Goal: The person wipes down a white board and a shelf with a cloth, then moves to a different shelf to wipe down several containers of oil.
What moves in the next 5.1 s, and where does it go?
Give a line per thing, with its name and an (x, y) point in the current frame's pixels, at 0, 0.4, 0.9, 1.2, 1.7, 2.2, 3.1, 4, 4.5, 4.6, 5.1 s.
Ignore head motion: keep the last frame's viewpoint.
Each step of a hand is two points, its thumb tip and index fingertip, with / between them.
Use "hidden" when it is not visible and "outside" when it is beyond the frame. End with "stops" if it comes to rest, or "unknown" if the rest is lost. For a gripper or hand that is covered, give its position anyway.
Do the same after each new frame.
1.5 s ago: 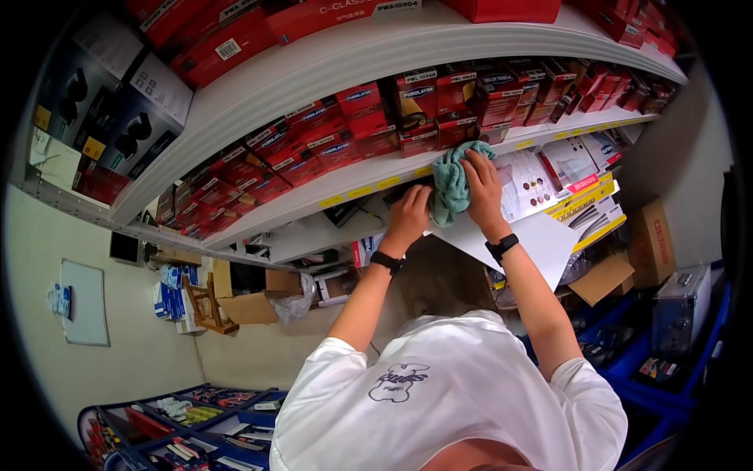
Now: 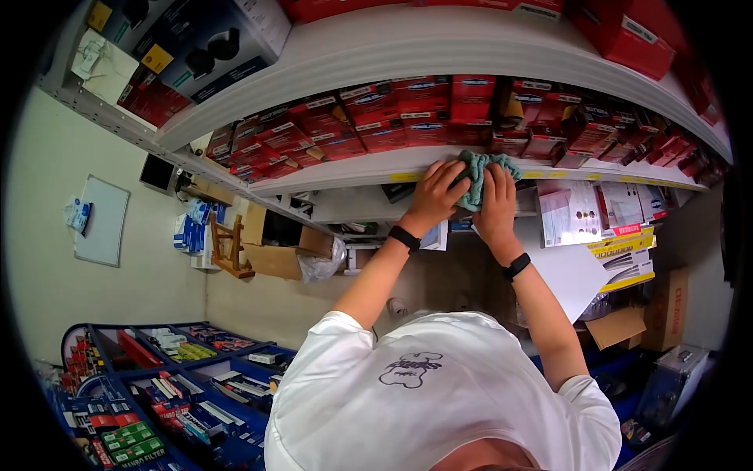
teal cleaning cloth: (480, 177) (425, 179) (352, 185) (316, 189) (299, 194) (387, 217) (558, 229) (477, 186) (536, 191) (544, 193) (597, 194)
left hand: (455, 193)/(465, 178) (402, 194)/(408, 180) (335, 199)/(333, 187) (302, 202)/(297, 192) (285, 213)/(282, 200) (368, 229)/(373, 212) (546, 234)/(549, 228) (454, 189)/(466, 176) (522, 198)/(538, 194) (532, 200)/(549, 194) (588, 193)/(604, 187)
right hand: (482, 197)/(484, 165) (432, 198)/(427, 167) (361, 201)/(349, 174) (323, 202)/(310, 178) (311, 210)/(288, 187) (395, 243)/(384, 208) (560, 245)/(573, 217) (482, 187)/(479, 169) (536, 192)/(542, 178) (542, 194)/(550, 179) (599, 190)/(605, 177)

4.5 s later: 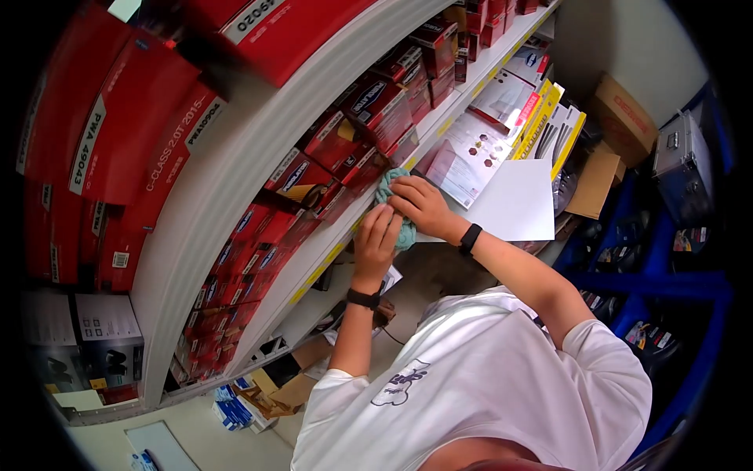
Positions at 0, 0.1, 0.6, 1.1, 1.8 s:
teal cleaning cloth: (397, 208) (406, 202) (458, 141) (491, 106) (538, 154)
left hand: (392, 225)/(398, 211) (401, 217)/(408, 201) (449, 149)/(458, 130) (485, 110)/(492, 94) (530, 165)/(538, 152)
right hand: (400, 206)/(390, 193) (407, 200)/(400, 185) (457, 134)/(452, 118) (492, 103)/(488, 86) (543, 171)/(548, 140)

